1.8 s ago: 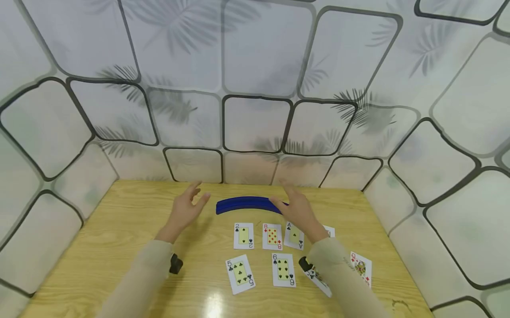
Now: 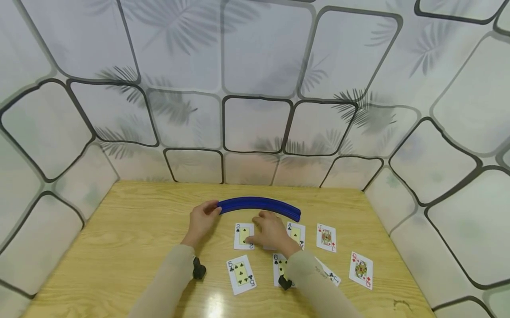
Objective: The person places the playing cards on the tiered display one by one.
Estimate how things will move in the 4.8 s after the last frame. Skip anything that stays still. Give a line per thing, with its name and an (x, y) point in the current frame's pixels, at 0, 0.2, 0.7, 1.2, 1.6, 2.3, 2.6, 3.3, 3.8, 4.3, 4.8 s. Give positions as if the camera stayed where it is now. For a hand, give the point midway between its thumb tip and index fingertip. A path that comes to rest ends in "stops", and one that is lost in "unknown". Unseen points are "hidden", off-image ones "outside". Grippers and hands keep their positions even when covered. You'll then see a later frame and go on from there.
two of spades card: (245, 236) (245, 236) (245, 236) (245, 235) (245, 234) (246, 229) (247, 224) (246, 212) (241, 206) (237, 201) (234, 195)
right hand: (248, 229) (248, 228) (247, 230) (248, 230) (248, 230) (250, 223) (253, 215) (252, 204) (247, 199) (242, 194) (239, 189)

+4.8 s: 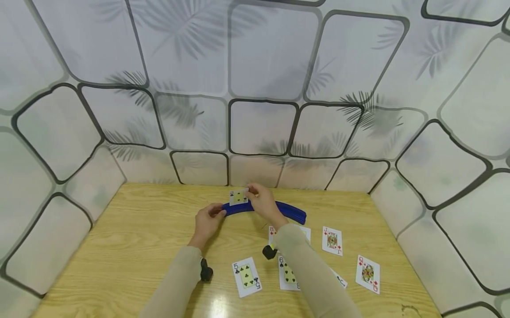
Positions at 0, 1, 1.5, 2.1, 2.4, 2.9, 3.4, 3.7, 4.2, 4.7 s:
right hand: (244, 191) (240, 191) (241, 191) (240, 192) (243, 193) (249, 207) (250, 226) (251, 242) (253, 261) (250, 265)

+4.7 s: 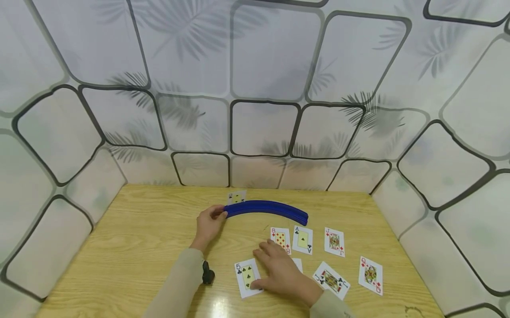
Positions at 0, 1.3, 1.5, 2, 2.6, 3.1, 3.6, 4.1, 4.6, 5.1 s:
five of clubs card: (249, 278) (250, 272) (250, 269) (249, 251) (250, 232) (247, 222) (245, 214) (243, 208) stops
right hand: (252, 267) (252, 260) (254, 254) (256, 240) (256, 224) (254, 216) (250, 210) (249, 205) (246, 203) (244, 203)

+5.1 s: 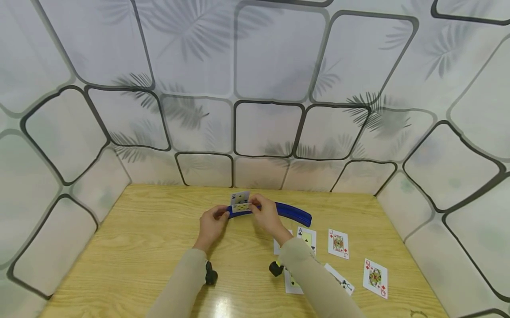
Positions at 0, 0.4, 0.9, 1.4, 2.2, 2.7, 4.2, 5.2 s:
right hand: (248, 204) (247, 204) (247, 203) (247, 202) (253, 204) (264, 209) (287, 234) (286, 237)

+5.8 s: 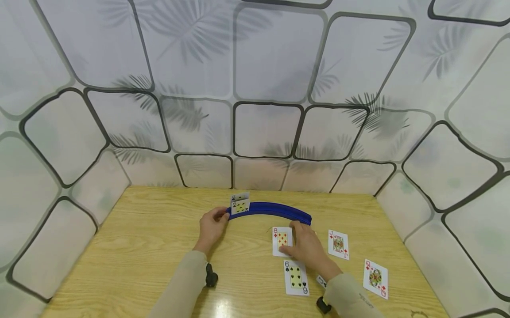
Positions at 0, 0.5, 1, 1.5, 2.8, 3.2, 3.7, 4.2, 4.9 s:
eight of diamonds card: (283, 241) (282, 238) (279, 233) (275, 221) (268, 204) (266, 200) (264, 196) stops
right hand: (284, 236) (284, 232) (286, 224) (282, 215) (275, 199) (272, 195) (269, 192) stops

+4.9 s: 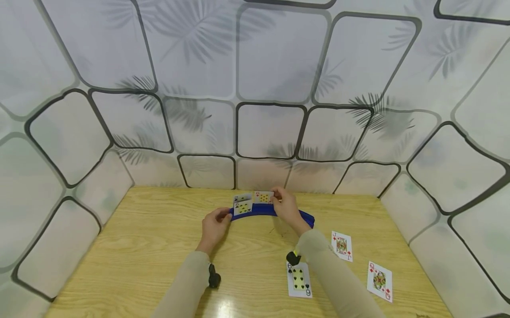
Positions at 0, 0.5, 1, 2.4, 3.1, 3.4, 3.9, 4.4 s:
right hand: (270, 195) (270, 196) (271, 194) (293, 225) (297, 257) (300, 265) (302, 272) (302, 273)

